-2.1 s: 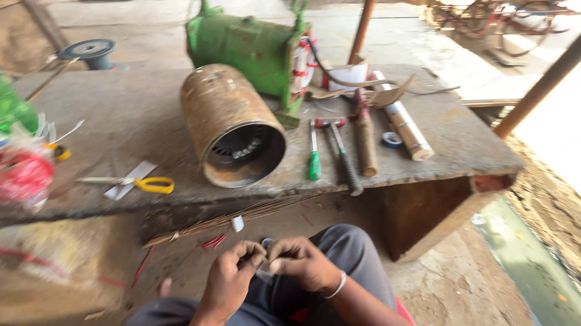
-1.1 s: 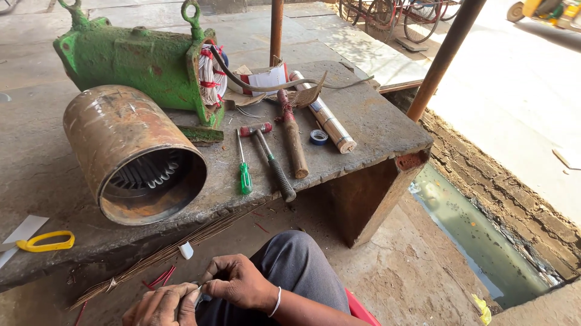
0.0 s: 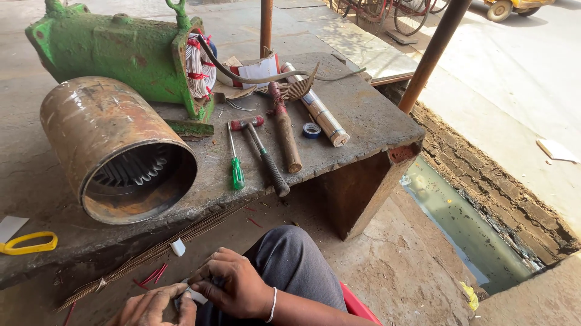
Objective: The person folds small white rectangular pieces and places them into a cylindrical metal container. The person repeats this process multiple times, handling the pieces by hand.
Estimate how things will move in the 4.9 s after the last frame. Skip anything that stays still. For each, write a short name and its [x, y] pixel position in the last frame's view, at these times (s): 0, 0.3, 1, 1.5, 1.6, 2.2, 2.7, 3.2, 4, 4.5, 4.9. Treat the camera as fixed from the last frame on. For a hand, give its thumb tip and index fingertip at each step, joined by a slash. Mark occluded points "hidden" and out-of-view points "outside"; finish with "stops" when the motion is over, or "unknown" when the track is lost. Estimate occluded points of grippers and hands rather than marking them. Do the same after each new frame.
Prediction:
white rectangular paper strip: [195, 296] [197, 298] [204, 303] [192, 311] [192, 311] [187, 309] [195, 307] [197, 309] [200, 312] [197, 308] [189, 311]
left hand: [186, 297]/[178, 288] [187, 300]/[177, 297] [187, 284]/[187, 281] [191, 288]/[185, 286] [192, 287]/[186, 287] [176, 287]/[171, 290] [185, 284]/[180, 285] [186, 301]/[181, 291] [165, 304]/[159, 299] [187, 284]/[182, 286] [187, 290]/[181, 289]
right hand: [194, 289]/[196, 283] [194, 297]/[194, 290] [196, 279]/[199, 274] [196, 289]/[196, 282] [197, 289]/[198, 284] [212, 260]/[211, 256] [199, 276]/[195, 276] [196, 297]/[193, 287] [195, 293]/[199, 287] [195, 279]/[197, 277] [194, 291]/[195, 284]

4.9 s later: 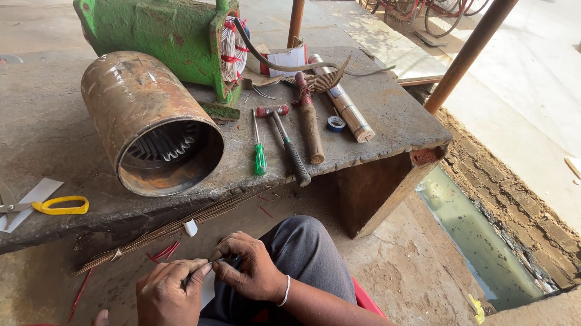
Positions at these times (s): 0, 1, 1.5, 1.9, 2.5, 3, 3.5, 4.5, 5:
white rectangular paper strip: [208, 286] [214, 287] [219, 275] [214, 277] [214, 293] [206, 260] [206, 257] [188, 264] [169, 259]
left hand: [206, 266]/[200, 265] [205, 260]/[200, 260] [206, 274]/[201, 262] [205, 277]/[198, 280] [209, 277]/[223, 263] [198, 264]/[190, 254] [183, 265]/[183, 258] [180, 254]/[181, 247] [159, 248]/[161, 241]
right hand: [214, 267]/[216, 261] [218, 255]/[214, 254] [209, 268]/[212, 261] [209, 274]/[212, 268] [230, 265]/[224, 263] [225, 250]/[221, 235] [227, 242]/[225, 240] [198, 288]/[187, 276] [185, 281]/[169, 268]

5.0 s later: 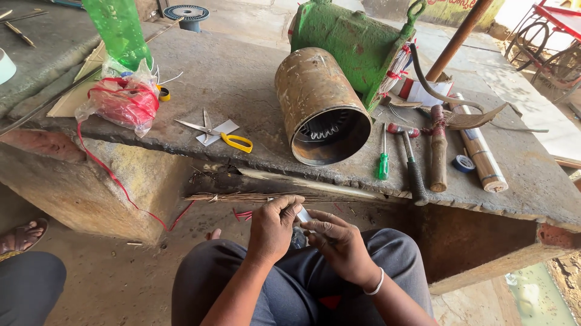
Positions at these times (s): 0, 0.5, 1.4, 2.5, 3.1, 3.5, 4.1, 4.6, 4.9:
white rectangular paper strip: [303, 216] [293, 206] [316, 145] hidden hidden hidden hidden hidden hidden
left hand: [301, 204]/[301, 200] [290, 194]/[293, 192] [298, 197]/[293, 186] [304, 204]/[300, 192] [307, 207]/[304, 199] [308, 209]/[304, 203] stops
right hand: [308, 239]/[302, 223] [304, 234]/[293, 209] [315, 153]/[315, 135] [310, 138]/[315, 142] [307, 132]/[314, 138] [307, 134]/[312, 136] [313, 141]/[321, 136] [312, 137]/[324, 133] [313, 137]/[324, 131]

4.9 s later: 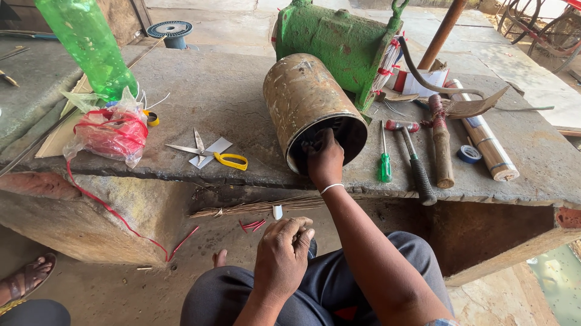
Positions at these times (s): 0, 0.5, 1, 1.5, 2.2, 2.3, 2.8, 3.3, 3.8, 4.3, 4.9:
white rectangular paper strip: [211, 153] [211, 153] [211, 153] [212, 149] [221, 155] [224, 156] [213, 139] [342, 244] [319, 241] [327, 270] [334, 270]
yellow-handled scissors: [214, 155] [214, 155] [214, 155] [220, 155] [227, 160] stops
left hand: [313, 229]/[308, 223] [205, 174]/[200, 168] [200, 166]/[183, 149] [226, 189]/[205, 151] [216, 179]/[215, 157] [214, 176]/[215, 156] [195, 141]/[202, 133] [311, 244]/[321, 242] [313, 241]/[303, 221] [313, 243]/[312, 239] [324, 243]/[322, 234]
right hand: [307, 146]/[319, 139] [320, 216]/[326, 205] [327, 230]/[330, 216] [325, 233]/[327, 219] [325, 237]/[326, 224] [325, 237]/[325, 224] [331, 234]/[330, 223] [350, 226]/[318, 237] [325, 243]/[326, 227] [322, 245]/[319, 239] [329, 247]/[323, 234]

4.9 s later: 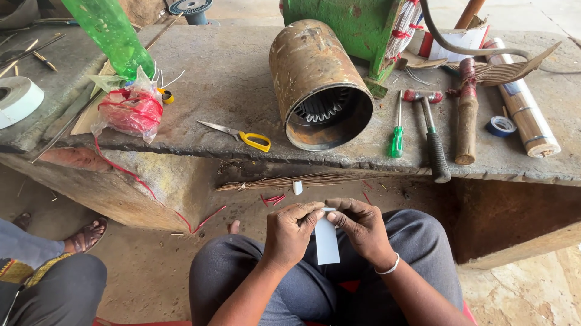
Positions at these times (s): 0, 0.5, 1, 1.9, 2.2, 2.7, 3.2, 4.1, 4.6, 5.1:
white rectangular paper strip: [327, 236] [327, 238] [324, 235] [321, 234] [321, 236] [328, 230] [328, 235] [322, 233] [319, 238] [322, 224]
left hand: [322, 211]/[321, 203] [324, 211]/[322, 204] [323, 211]/[321, 202] [320, 213]/[325, 212] [323, 214]/[326, 216] [326, 213]/[327, 214] [327, 219]/[330, 220] [327, 211]/[321, 215] [324, 213]/[321, 217] [326, 217]/[323, 219]
right hand: [330, 216]/[327, 203] [331, 214]/[326, 207] [331, 212]/[327, 208] [333, 215]/[326, 212] [334, 215]/[329, 213] [338, 213]/[331, 211] [338, 219]/[333, 219] [331, 218]/[328, 213] stops

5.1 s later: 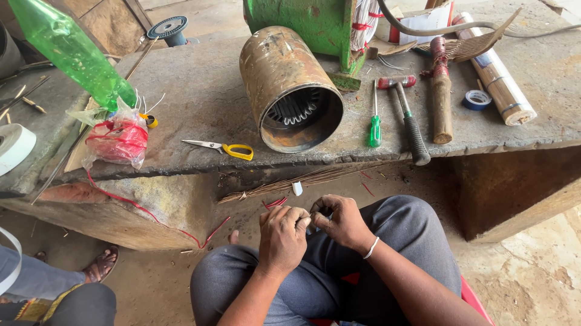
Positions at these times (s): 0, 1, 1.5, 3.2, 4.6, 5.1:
white rectangular paper strip: [308, 223] [308, 219] [321, 234] hidden hidden hidden
right hand: [313, 216]/[314, 214] [312, 214]/[312, 210] [322, 224]/[321, 216] unknown

